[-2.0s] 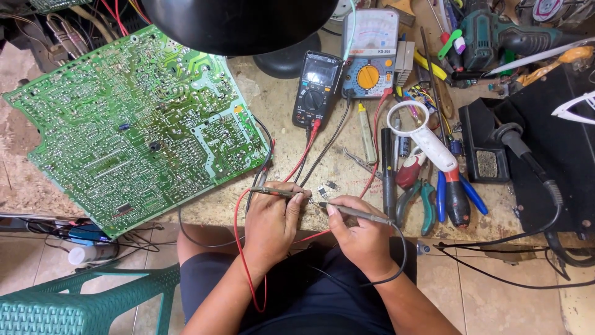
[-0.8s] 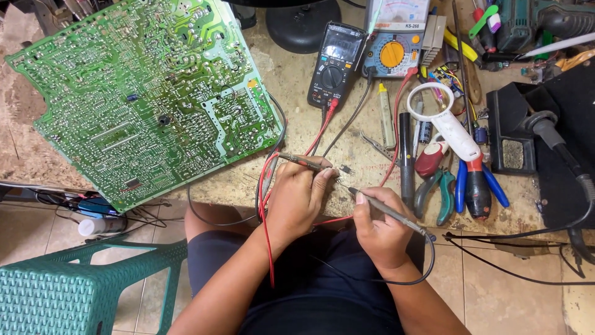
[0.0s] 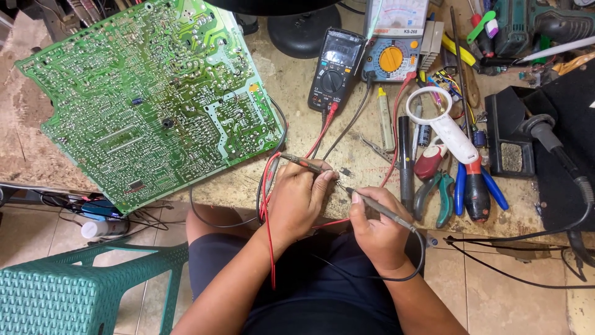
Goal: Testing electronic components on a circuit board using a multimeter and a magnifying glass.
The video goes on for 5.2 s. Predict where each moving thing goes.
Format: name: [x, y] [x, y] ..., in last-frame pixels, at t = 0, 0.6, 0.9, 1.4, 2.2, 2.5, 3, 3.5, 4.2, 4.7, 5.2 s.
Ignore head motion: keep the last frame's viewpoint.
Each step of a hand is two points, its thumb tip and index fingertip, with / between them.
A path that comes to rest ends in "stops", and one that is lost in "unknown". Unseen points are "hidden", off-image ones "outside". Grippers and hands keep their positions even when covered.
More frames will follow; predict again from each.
multimeter probe with red lead: [303, 163] [303, 162] [303, 163] [303, 162] [304, 163] [305, 164] [307, 165] [304, 163] [315, 157] stops
multimeter probe with black lead: [380, 208] [379, 208] [379, 208] [380, 207] [383, 207] [384, 208] [384, 207] [390, 207] [393, 200] stops
left hand: [331, 173]/[330, 180] [330, 174]/[331, 179] [331, 173]/[331, 179] [330, 174]/[330, 180] [329, 174]/[331, 179] [329, 175]/[331, 179] [331, 174]/[329, 178] [330, 172]/[329, 177] [340, 168]/[335, 172] [341, 166]/[339, 174] [344, 167]/[343, 172]
right hand: [356, 193]/[357, 190] [356, 193]/[357, 190] [355, 194]/[356, 190] [356, 193]/[357, 190] [359, 193]/[361, 190] [359, 193]/[361, 191] [359, 192]/[360, 190] [364, 190]/[366, 187] stops

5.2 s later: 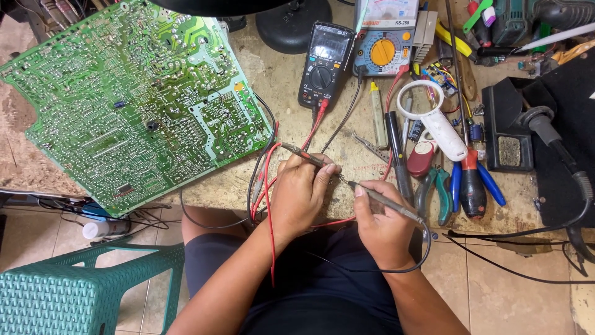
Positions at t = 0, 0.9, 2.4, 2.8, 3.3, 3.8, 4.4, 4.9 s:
multimeter probe with red lead: [304, 155] [304, 155] [305, 157] [306, 156] [307, 157] [313, 161] [314, 167] [307, 166]

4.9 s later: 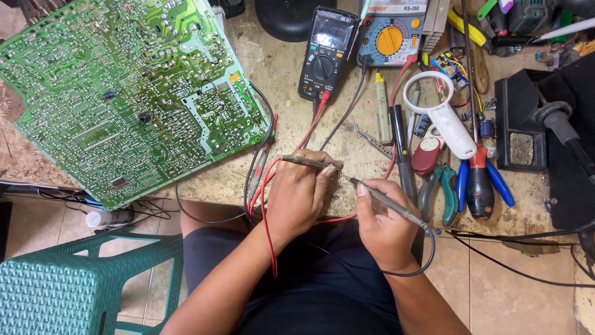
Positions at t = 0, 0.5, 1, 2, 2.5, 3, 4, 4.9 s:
multimeter probe with red lead: [305, 162] [309, 240] [278, 229] [274, 201] [276, 199] [275, 199] [287, 228] [288, 227]
multimeter probe with black lead: [388, 201] [391, 201] [384, 202] [365, 206] [365, 206] stops
left hand: [333, 168]/[332, 165] [330, 212]/[331, 196] [308, 205]/[299, 196] [307, 190]/[301, 190] [306, 190]/[307, 181] [306, 191]/[308, 178] [318, 207]/[307, 194] [317, 206]/[309, 194]
right hand: [361, 187]/[363, 182] [366, 186]/[368, 180] [353, 191]/[357, 182] [335, 194]/[338, 190] [336, 197]/[338, 189] [337, 196]/[339, 189] stops

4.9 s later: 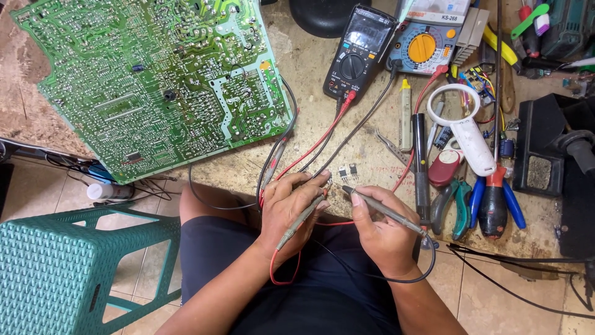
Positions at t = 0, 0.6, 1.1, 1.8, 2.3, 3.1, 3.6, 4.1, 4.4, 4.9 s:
multimeter probe with red lead: [299, 221] [286, 193] [288, 173] [291, 173] [298, 170] stops
multimeter probe with black lead: [384, 209] [382, 211] [382, 208] [378, 204] [380, 202] [380, 202] [381, 192] stops
left hand: [331, 204]/[323, 191] [320, 183]/[314, 182] [320, 175]/[317, 174] stops

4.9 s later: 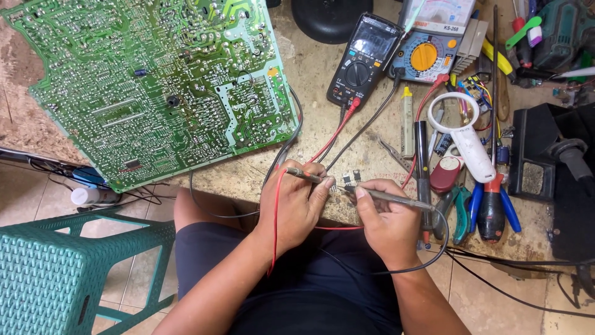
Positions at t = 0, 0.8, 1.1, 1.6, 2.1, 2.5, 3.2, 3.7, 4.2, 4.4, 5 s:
multimeter probe with black lead: [389, 197] [389, 196] [391, 196] [379, 217] stops
right hand: [359, 190]/[359, 187] [361, 190]/[359, 187] [362, 189]/[359, 188] [353, 200]/[356, 196] stops

